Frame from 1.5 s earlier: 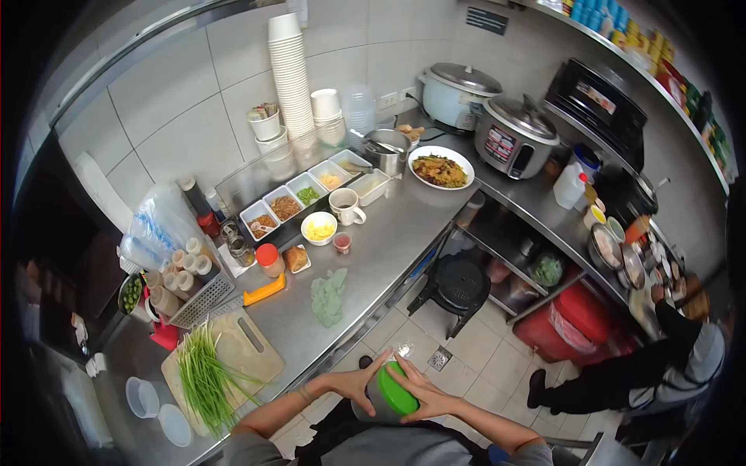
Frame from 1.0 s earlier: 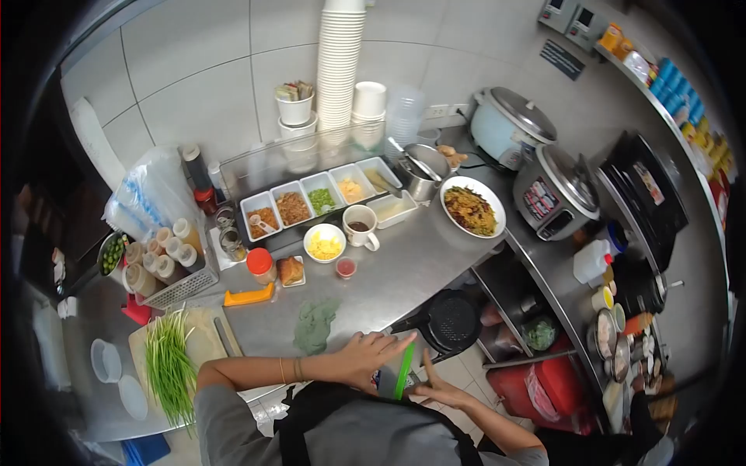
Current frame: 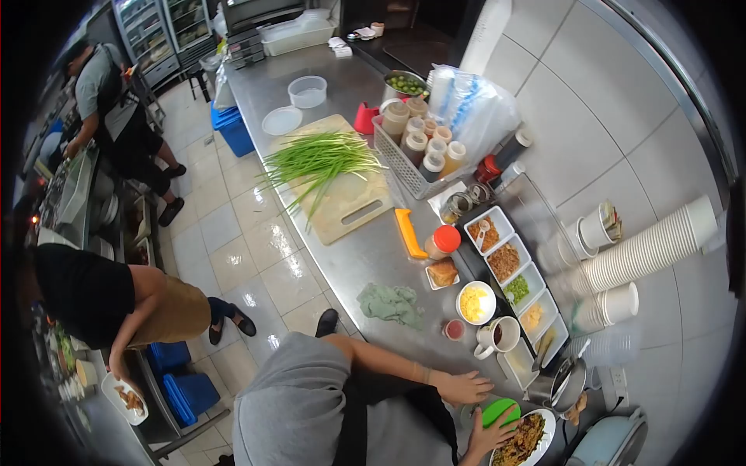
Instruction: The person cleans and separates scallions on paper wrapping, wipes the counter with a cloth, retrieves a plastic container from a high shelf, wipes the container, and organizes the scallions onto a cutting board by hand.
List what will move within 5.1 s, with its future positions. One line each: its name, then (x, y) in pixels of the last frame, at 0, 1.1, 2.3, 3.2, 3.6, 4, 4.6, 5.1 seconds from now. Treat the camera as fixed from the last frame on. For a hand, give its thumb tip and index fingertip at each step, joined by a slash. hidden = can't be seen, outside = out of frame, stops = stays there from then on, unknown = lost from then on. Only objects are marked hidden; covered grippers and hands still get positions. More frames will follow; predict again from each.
green cloth: (390, 304) (388, 299) (200, 89) (241, 163) (279, 221) (373, 249) stops
round translucent plastic lid: (282, 120) (284, 124) (185, 87) (215, 131) (277, 169) (334, 142) (277, 85) (287, 53)
clear round plastic tub: (308, 92) (308, 92) (308, 92) (308, 92) (308, 92) (308, 92) (316, 86) (287, 78)
left hand: (453, 405)/(488, 394) (268, 122)/(248, 120) (169, 88)/(181, 81) (212, 108)/(224, 107) (270, 147)/(278, 149) (319, 121)/(328, 126) (266, 79)/(271, 79) (266, 50)/(294, 63)
right hand: (476, 411)/(514, 409) (391, 299)/(408, 295) (199, 86)/(201, 76) (218, 121)/(229, 113) (273, 220)/(289, 210) (378, 253)/(399, 262) (294, 91)/(301, 89) (269, 86)/(277, 74)

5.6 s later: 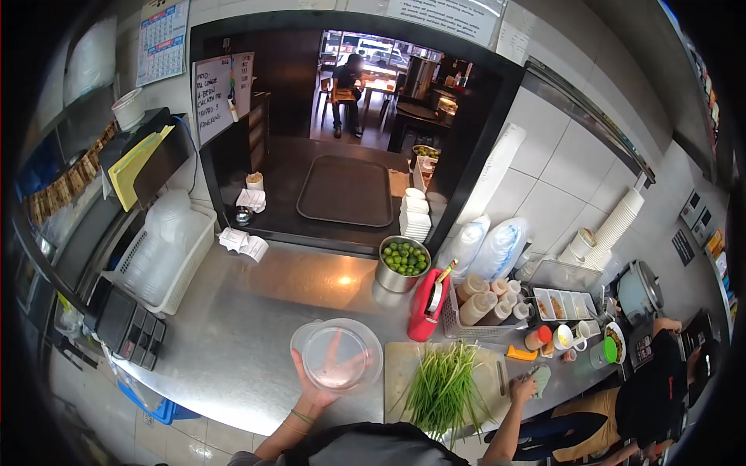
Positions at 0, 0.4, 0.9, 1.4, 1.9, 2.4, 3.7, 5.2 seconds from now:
green cloth: (539, 380) (540, 375) (508, 331) (422, 353) (296, 366) (259, 371) (261, 379) hidden
clear round plastic tub: (343, 355) (331, 344) (347, 333) (295, 349) (233, 344) (258, 342) (259, 345) (246, 366)
left hand: (289, 351)/(340, 333) (281, 337)/(324, 318) (301, 321)/(345, 310) (273, 365)/(287, 323) (188, 358)/(226, 323) (218, 352)/(250, 328) (214, 345)/(252, 337) (212, 374)/(229, 346)
right hand: (518, 381)/(532, 375) (553, 371)/(552, 370) (519, 351)/(535, 329) (300, 357)/(288, 341) (294, 350)/(288, 334) (257, 385)/(247, 368) (263, 391)/(259, 372) (251, 370)/(235, 360)

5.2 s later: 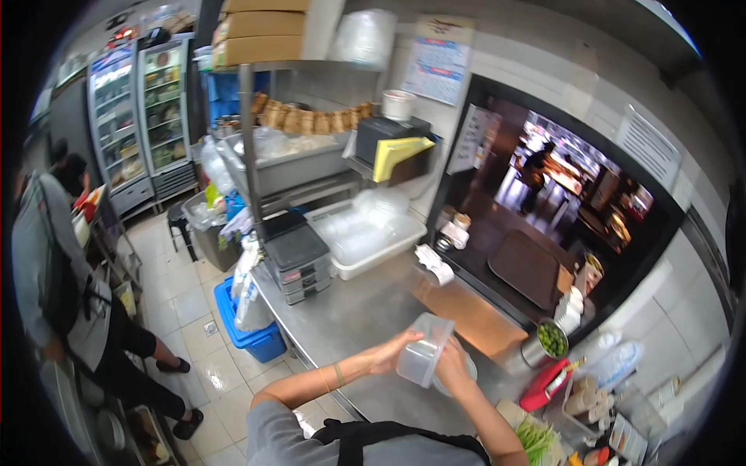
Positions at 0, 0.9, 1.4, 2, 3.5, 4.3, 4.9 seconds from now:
green cloth: hidden (405, 365) (433, 365) hidden outside stops
clear round plastic tub: (424, 349) (428, 356) (406, 337) (450, 375) (467, 367) (493, 344) (493, 344)
beige cutting board: (530, 436) (530, 436) (530, 436) (530, 436) (530, 436) (501, 454) (459, 415)
left hand: (424, 336)/(429, 327) (394, 333)/(426, 342) (382, 324)/(404, 324) (440, 382)/(438, 339) (453, 365)/(443, 352) (474, 415)/(466, 411) (428, 359)/(428, 364)
right hand: (429, 354)/(425, 340) (411, 367)/(409, 355) (453, 372)/(452, 355) (421, 377)/(421, 366) outside outside (501, 454)/(508, 452)

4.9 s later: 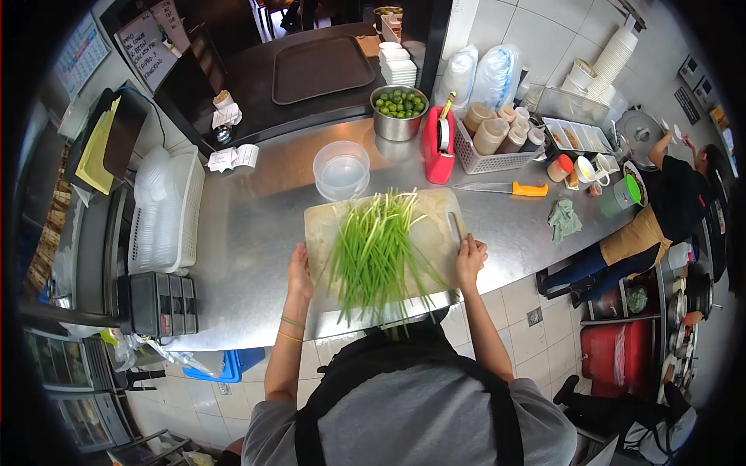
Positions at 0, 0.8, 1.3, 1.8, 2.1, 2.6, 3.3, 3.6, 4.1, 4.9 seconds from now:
bunch of scallions: (375, 253) (370, 257) (367, 248) (365, 254) (378, 253) (353, 255) (343, 257) (353, 243) (345, 257) (345, 251)
smaller bunch of scallions: hidden hidden hidden hidden (343, 242) (298, 223) (291, 242) stops
left hand: (300, 244)/(309, 243) (376, 237)/(369, 230) (359, 231)/(362, 224) (363, 235)/(363, 228) (352, 232)/(357, 230) (307, 239)/(297, 210) (372, 249)/(369, 220) (372, 247)/(369, 217) (380, 258)/(372, 227) (380, 248)/(376, 223)
right hand: (464, 242)/(468, 235) (370, 224)/(369, 226) (369, 227)/(378, 220) (367, 232)/(366, 222) (375, 229)/(372, 226) (361, 221)/(360, 222) (383, 222)/(352, 226) (384, 252)/(383, 241) (396, 209)/(393, 202) (416, 221)/(408, 214)

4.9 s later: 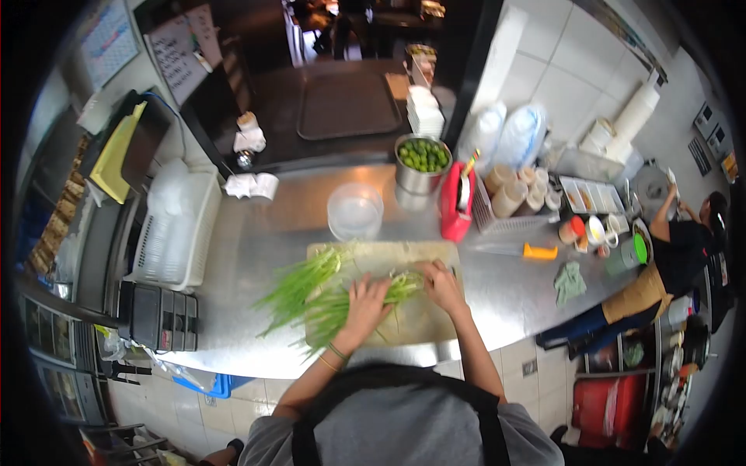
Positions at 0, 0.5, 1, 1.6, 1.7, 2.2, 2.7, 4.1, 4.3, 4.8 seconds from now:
bunch of scallions: (356, 303) (359, 305) (351, 309) (357, 307) (362, 309) (361, 312) (355, 305) (373, 273) (371, 271) (386, 268)
left hand: (390, 304)/(389, 280) (392, 308)/(382, 276) (391, 316)/(393, 305) (388, 294)/(383, 285) (378, 290)/(370, 278) (344, 281)/(341, 270) (399, 307)/(383, 272) (384, 239)/(385, 220) (380, 240)/(379, 221) (384, 233)/(384, 224)
right hand: (427, 280)/(420, 274) (476, 224)/(472, 222) (402, 274)/(397, 271) (452, 240)/(449, 236) (468, 233)/(465, 226) (400, 281)/(394, 277) (428, 285)/(427, 278) (408, 245)/(399, 229) (435, 214)/(424, 206) (407, 213)/(400, 212)

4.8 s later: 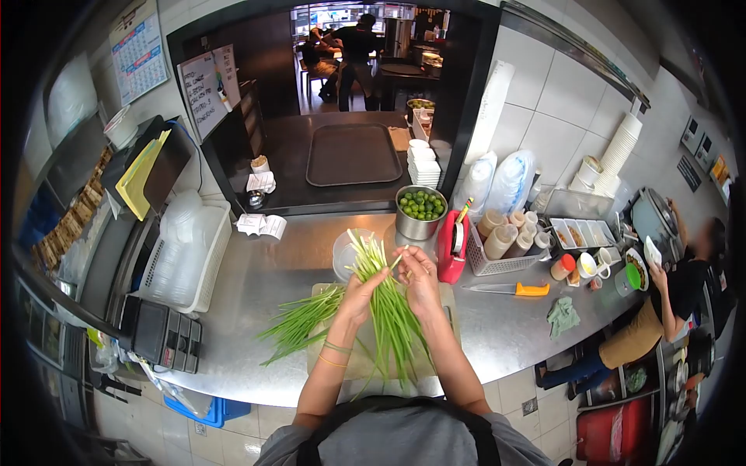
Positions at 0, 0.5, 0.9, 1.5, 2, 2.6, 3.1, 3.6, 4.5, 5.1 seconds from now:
bunch of scallions: (386, 301) (370, 303) (381, 310) (382, 305) (381, 304) (389, 308) (385, 309) (388, 306) (385, 310) (396, 308)
left hand: (385, 269)/(385, 262) (349, 264)/(355, 265) (367, 265)/(368, 265) (381, 272)/(380, 267) (379, 271)/(381, 267) (376, 268)/(381, 259) (358, 264)/(381, 259) (367, 264)/(376, 251) (370, 264)/(374, 252) (350, 260)/(364, 252)
right hand: (405, 252)/(399, 251) (483, 245)/(478, 241) (366, 296)/(372, 284) (387, 258)/(386, 254) (391, 259)/(389, 259) (388, 260)/(387, 254) (369, 280)/(372, 268) (378, 275)/(388, 259) (381, 275)/(383, 261) (412, 268)/(414, 267)

